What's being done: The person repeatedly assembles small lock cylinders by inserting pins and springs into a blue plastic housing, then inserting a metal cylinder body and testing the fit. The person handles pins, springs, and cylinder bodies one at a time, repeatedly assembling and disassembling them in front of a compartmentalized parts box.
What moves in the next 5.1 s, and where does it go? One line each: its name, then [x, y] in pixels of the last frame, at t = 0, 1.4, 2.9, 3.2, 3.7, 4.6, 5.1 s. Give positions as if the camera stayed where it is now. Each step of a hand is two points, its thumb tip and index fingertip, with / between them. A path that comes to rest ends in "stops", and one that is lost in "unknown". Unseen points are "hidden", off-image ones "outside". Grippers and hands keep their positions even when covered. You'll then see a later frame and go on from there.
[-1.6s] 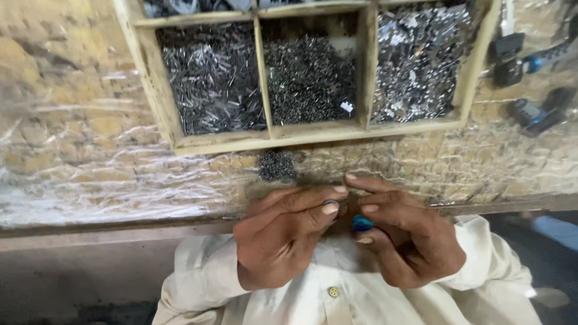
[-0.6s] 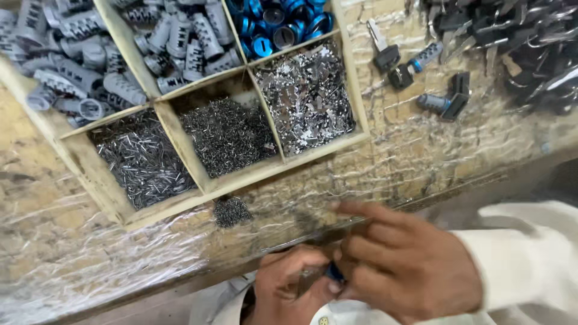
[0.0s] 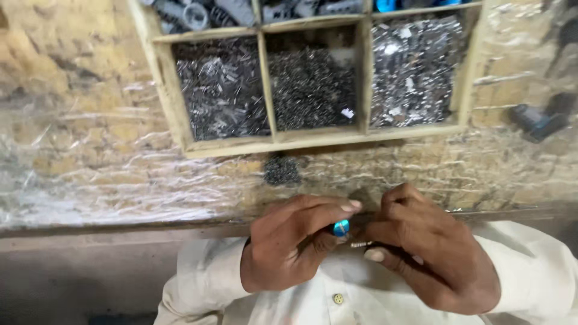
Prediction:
small metal shutter plate: hidden hidden hidden [345, 266] [348, 282] [323, 256] [348, 241]
left hand: [337, 236]/[340, 215] [350, 258]/[328, 198] [351, 240]/[344, 233] [346, 266]/[342, 257] [336, 280]/[337, 267] [319, 251]/[323, 246] [338, 239]/[337, 234]
right hand: [384, 251]/[372, 228] [449, 130]/[432, 100] [395, 184]/[394, 171] [377, 178]/[374, 158] [356, 285]/[371, 281] [369, 169]/[365, 157] [375, 244]/[373, 244]

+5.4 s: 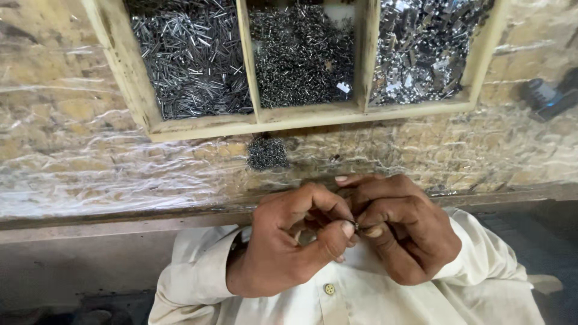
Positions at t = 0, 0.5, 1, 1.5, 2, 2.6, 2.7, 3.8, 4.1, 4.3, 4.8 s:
small metal shutter plate: [354, 226] [334, 236] [334, 222] [336, 225] [323, 216] [338, 221] [343, 226] [342, 221] [326, 211] [326, 207] [331, 217]
thin steel pin: hidden hidden hidden hidden [350, 213] [345, 221] [349, 226] hidden hidden hidden hidden
left hand: [345, 232]/[341, 224] [336, 232]/[330, 221] [331, 228]/[326, 221] [330, 228]/[329, 224] [310, 214]/[319, 211] [332, 219]/[334, 211] [336, 222]/[335, 215] [333, 220]/[333, 216] [321, 212]/[324, 209] [315, 205]/[318, 200] [322, 216]/[325, 212]
right hand: [376, 219]/[374, 218] [339, 235]/[342, 222] [315, 104]/[289, 86] [319, 121]/[301, 102] [360, 212]/[363, 216] [348, 210]/[364, 219] [347, 209]/[372, 222] [346, 221]/[352, 210] [424, 186]/[417, 163] outside [318, 148]/[328, 93]

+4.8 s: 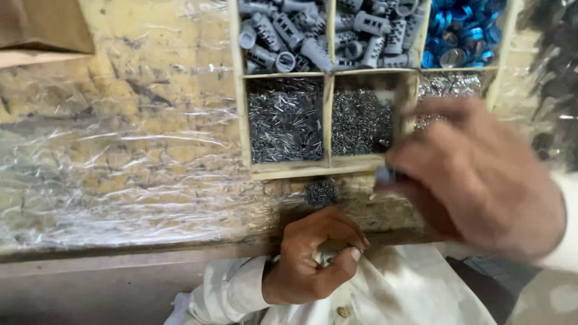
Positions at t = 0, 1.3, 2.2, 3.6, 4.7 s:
grey lock cylinder body: [387, 175] [376, 259] [370, 244] hidden hidden
blue metal lock cap: hidden hidden hidden [419, 233] [364, 251]
left hand: [352, 250]/[355, 246] [357, 267]/[350, 261] [375, 256]/[369, 253] [361, 260]/[369, 250] [346, 246]/[353, 236]
right hand: [363, 191]/[378, 152] [406, 249]/[400, 245] [468, 31]/[455, 26] [423, 232]/[421, 210] [364, 264]/[372, 236]

